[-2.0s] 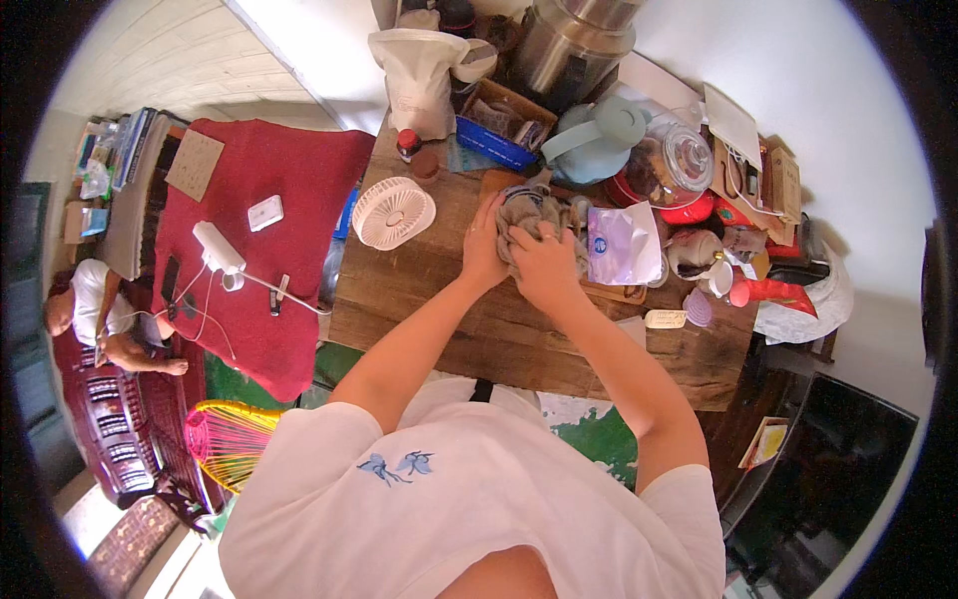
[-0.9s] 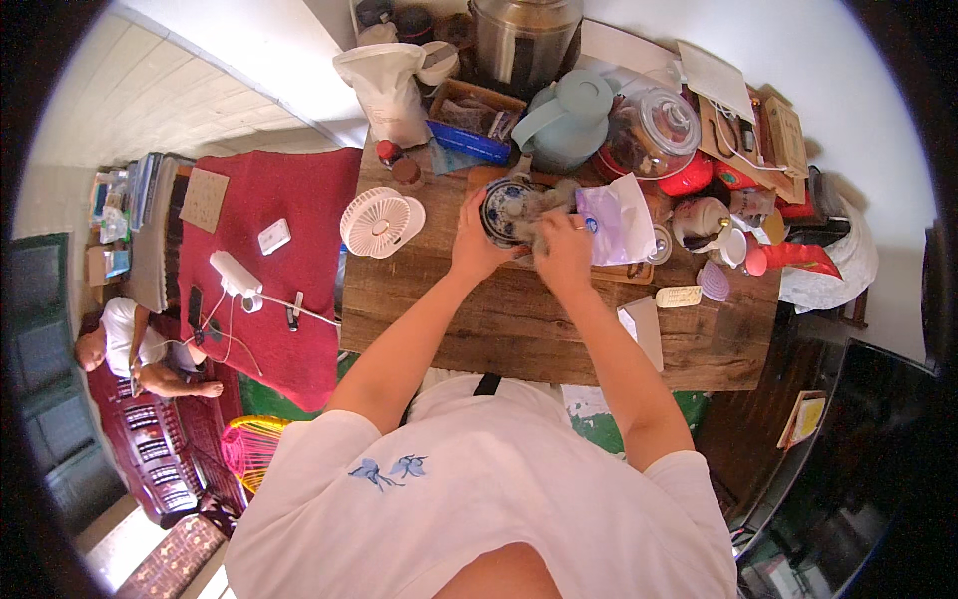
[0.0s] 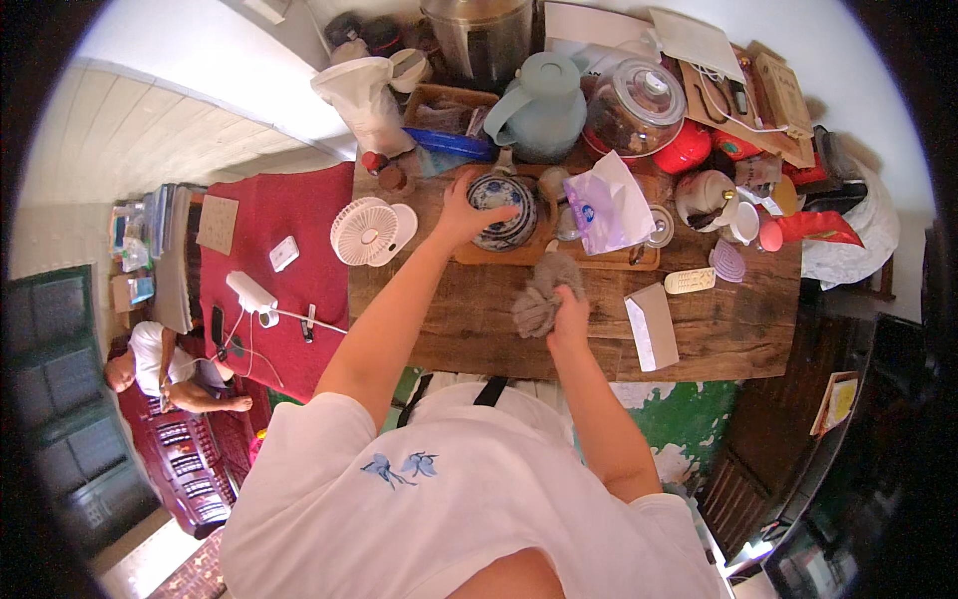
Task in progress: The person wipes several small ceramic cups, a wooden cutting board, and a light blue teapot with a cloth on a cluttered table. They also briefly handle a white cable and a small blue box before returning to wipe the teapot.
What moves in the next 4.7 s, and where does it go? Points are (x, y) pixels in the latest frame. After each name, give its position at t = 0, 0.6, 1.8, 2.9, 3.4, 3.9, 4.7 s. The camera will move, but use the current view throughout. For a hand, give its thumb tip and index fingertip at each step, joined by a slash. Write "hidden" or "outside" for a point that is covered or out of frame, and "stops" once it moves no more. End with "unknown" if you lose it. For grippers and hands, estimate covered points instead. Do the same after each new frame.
gray-brown cloth: (545, 295) (508, 318) (493, 277) (555, 271) (570, 312) (563, 324) (547, 304)
blue and white porcelain teapot: (501, 210) (476, 241) (445, 300) (416, 296) stops
purple tissue pack: (608, 207) (608, 207) (608, 207) (608, 207) (576, 237) (531, 305) (277, 274)
left hand: (512, 213)/(470, 173) (475, 251)/(446, 207) (447, 316)/(431, 262) (551, 218)/(552, 187) (547, 207)/(546, 197) (511, 279)/(509, 265) (270, 300)/(268, 303)
right hand: (558, 283)/(561, 274) (512, 320)/(523, 285) (494, 271)/(503, 271) (498, 271)/(502, 262) (563, 336)/(571, 312) (553, 303)/(544, 291) (568, 263)/(551, 263)

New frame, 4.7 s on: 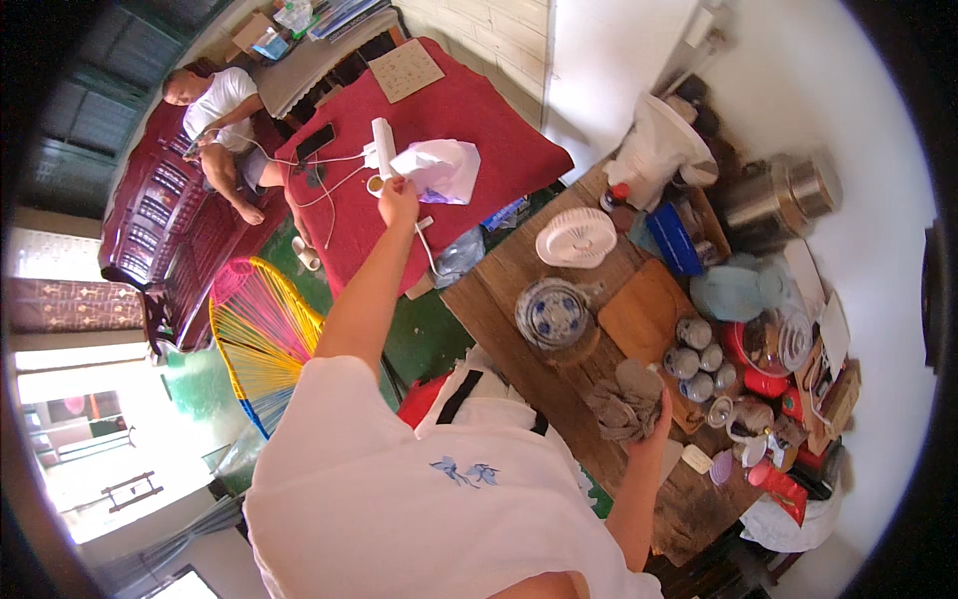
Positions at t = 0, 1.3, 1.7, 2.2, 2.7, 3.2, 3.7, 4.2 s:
gray-brown cloth: (624, 401) (625, 424) (653, 449) (671, 415) (665, 418) (614, 434) (645, 421) (635, 433)
purple tissue pack: (439, 171) (449, 145) stops
small ceramic cup: (679, 358) (679, 358) (677, 362) (643, 389) (664, 394) (638, 397) (615, 377) (621, 381)
left hand: (406, 181)/(398, 180) (668, 374)/(681, 338) (667, 378)/(678, 345) (635, 411)/(660, 375) (644, 415)/(670, 380) (625, 416)/(641, 377) (600, 388)/(616, 357) (610, 397)/(625, 355)
right hand: (668, 390)/(649, 377) (636, 421)/(636, 413) (657, 449)/(658, 438) (646, 434)/(662, 420) (674, 415)/(674, 404) (637, 415)/(629, 411) (622, 429)/(636, 421) (646, 367)/(652, 351)

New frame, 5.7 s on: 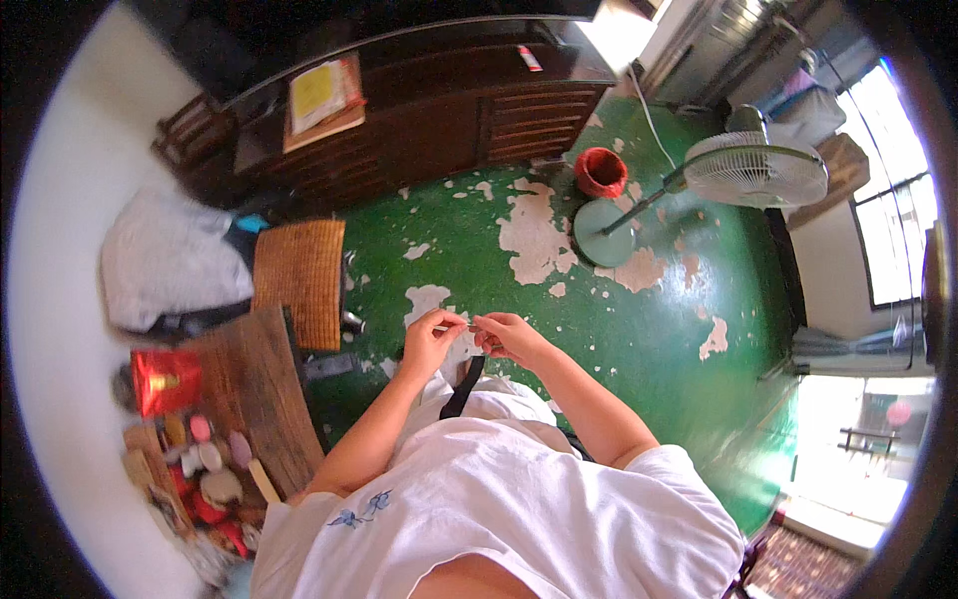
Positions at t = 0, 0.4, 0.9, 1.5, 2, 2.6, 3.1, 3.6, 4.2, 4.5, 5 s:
gray-brown cloth: (324, 545) (324, 545) (324, 545) (324, 545) (324, 545) (324, 545) (302, 560) (278, 575) (250, 586) outside outside
small glass teapot with metal lid: (255, 534) (255, 534) (255, 534) (255, 534) (255, 534) (262, 525) (259, 542) (268, 596) outside outside outside
small white scrap: (469, 325) (539, 217) (610, 165) hidden hidden hidden hidden hidden hidden hidden hidden
left hand: (461, 326)/(460, 322) (513, 212)/(517, 211) (501, 155)/(502, 157) (436, 270)/(415, 274) (389, 504)/(371, 504) (280, 517)/(289, 525) (280, 543)/(280, 540) (290, 589)/(287, 589) outside/(253, 598) outside/(254, 594) (271, 596)/outside
right hand: (477, 320)/(474, 331) (545, 226)/(542, 225) (610, 172)/(604, 177) (447, 226)/(444, 220) (355, 438)/(345, 438) (324, 498)/(319, 502) (353, 536)/(331, 539) (272, 565)/(262, 550) (262, 580)/(240, 569) (269, 595)/outside (273, 591)/(259, 596)

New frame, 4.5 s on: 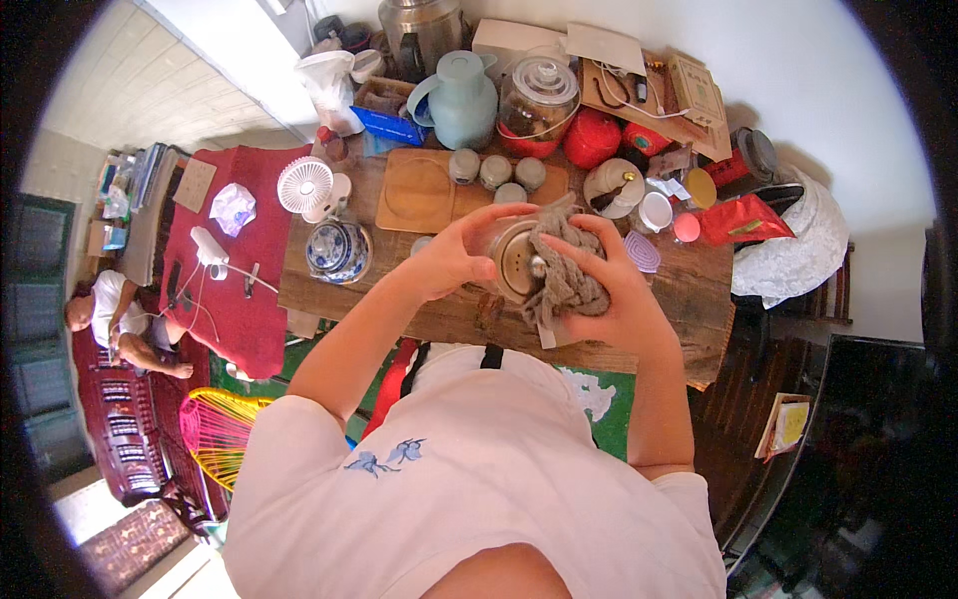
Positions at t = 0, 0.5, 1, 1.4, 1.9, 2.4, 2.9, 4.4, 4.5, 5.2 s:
gray-brown cloth: (566, 270) (550, 266) (558, 239) (567, 233) (554, 272) (620, 223) (574, 249) (510, 209) (513, 206) (537, 230)
small ceramic cup: (510, 195) (510, 195) (510, 195) (510, 195) (510, 195) (510, 195) (510, 195) (510, 195) (511, 197) (515, 216)
small glass teapot with metal lid: (521, 258) (501, 207) (491, 194) (496, 203) (511, 220) (526, 220) (520, 225) (395, 271) stops
left hand: (501, 269)/(529, 206) (519, 246)/(482, 178) (517, 240)/(486, 169) (517, 253)/(500, 179) (517, 256)/(495, 192) (500, 233)/(500, 188) (508, 261)/(501, 203) (417, 299)/(377, 276) (423, 306)/(381, 282) (520, 242)/(513, 204)
right hand: (568, 314)/(551, 241) (557, 304)/(551, 257) (550, 288)/(547, 226) (561, 275)/(561, 219) (555, 301)/(557, 254) (639, 242)/(620, 208) (568, 257)/(575, 228) (500, 216)/(521, 182) (506, 219)/(522, 186) (544, 221)/(553, 218)

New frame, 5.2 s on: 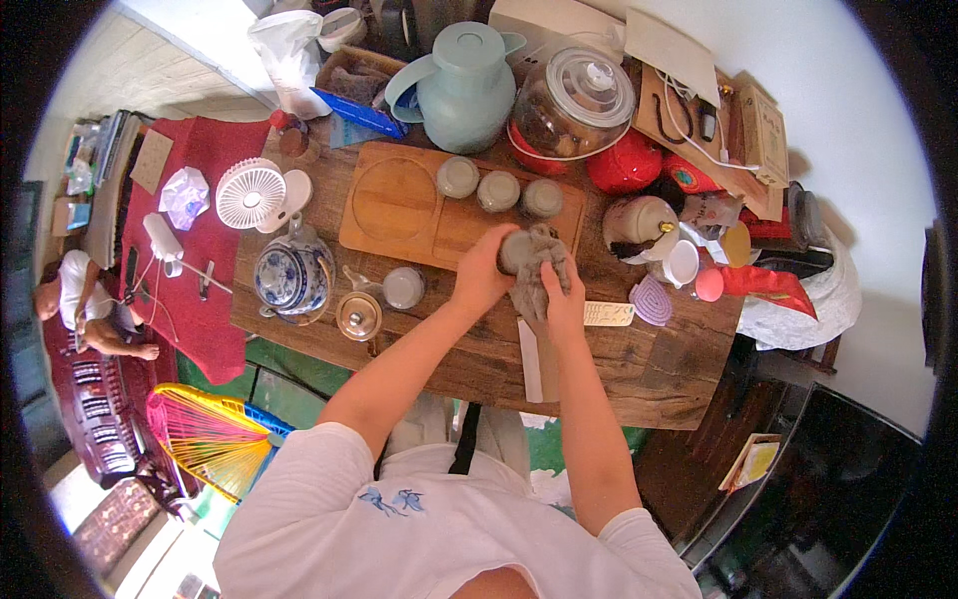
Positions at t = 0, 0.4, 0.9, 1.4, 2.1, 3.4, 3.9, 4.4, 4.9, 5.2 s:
gray-brown cloth: (539, 270) (532, 301) (562, 260) (536, 247) (527, 250) (555, 312) (556, 268) (502, 202) (493, 197) (526, 209)
small ceramic cup: (515, 252) (515, 288) (487, 327) (466, 318) stops
small ceramic cup: (542, 199) (542, 199) (542, 199) (527, 232) hidden (517, 370) (501, 351) stops
small ceramic cup: (457, 177) (457, 177) (457, 177) (457, 177) (457, 177) (457, 177) (457, 177) (457, 177) (461, 179) (454, 204)
left hand: (516, 276)/(513, 229) (515, 313)/(520, 262) (489, 349)/(486, 304) (468, 339)/(463, 292) (506, 272)/(512, 225) (513, 385)/(521, 342) (483, 355)/(508, 331) (477, 243)/(469, 192) (463, 205)/(455, 156) (471, 236)/(455, 178)
right hand: (549, 259)/(558, 248) (546, 286)/(552, 268) (553, 255)/(571, 229) (536, 253)/(531, 201) (536, 241)/(547, 223) (568, 289)/(569, 269) (563, 254)/(575, 233) (507, 228)/(505, 185) (505, 210)/(509, 180) (524, 225)/(531, 191)

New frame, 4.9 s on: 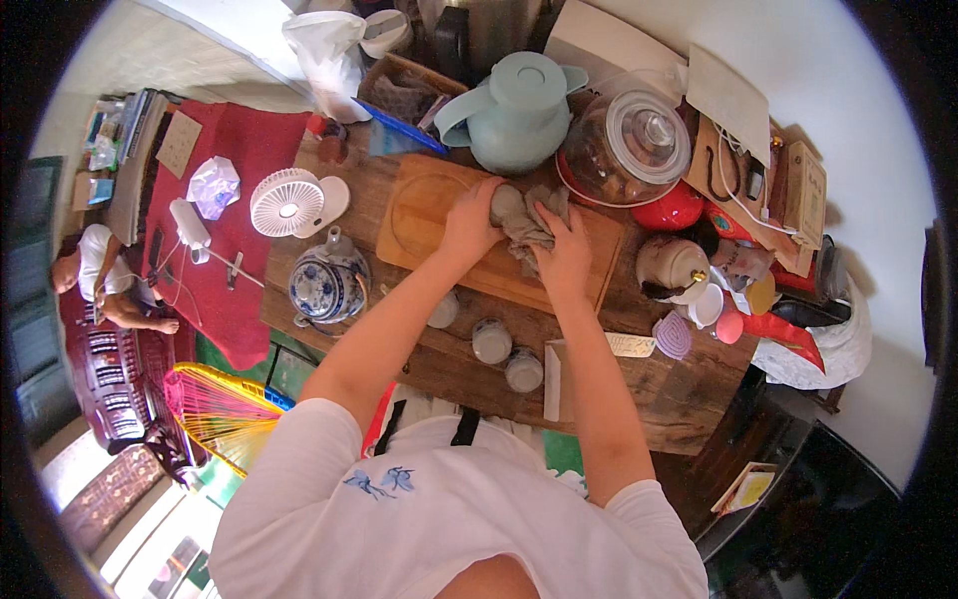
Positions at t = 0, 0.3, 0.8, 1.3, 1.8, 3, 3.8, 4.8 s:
gray-brown cloth: (534, 225) (568, 250) (611, 329) (656, 386) (640, 386) (657, 431) (632, 371) (591, 350)
small ceramic cup: (504, 204) (498, 238) (576, 333) (640, 368) (649, 386) (642, 384) hidden (642, 425)
small ceramic cup: (538, 219) (538, 219) (538, 219) (538, 219) (538, 219) (538, 219) (530, 215) (549, 364)
left hand: (503, 227)/(500, 178) (511, 268)/(501, 210) (562, 351)/(596, 313) (642, 372)/(640, 318) (649, 389)/(647, 338) (629, 394)/(654, 368) (546, 235)/(516, 194) (555, 399)/(554, 338)
right hand: (544, 239)/(552, 209) (564, 265)/(575, 233) (594, 350)/(621, 322) (638, 397)/(677, 359) (679, 362)/(661, 333) (683, 430)/(672, 420) (654, 366)/(653, 352) (580, 348)/(587, 328)

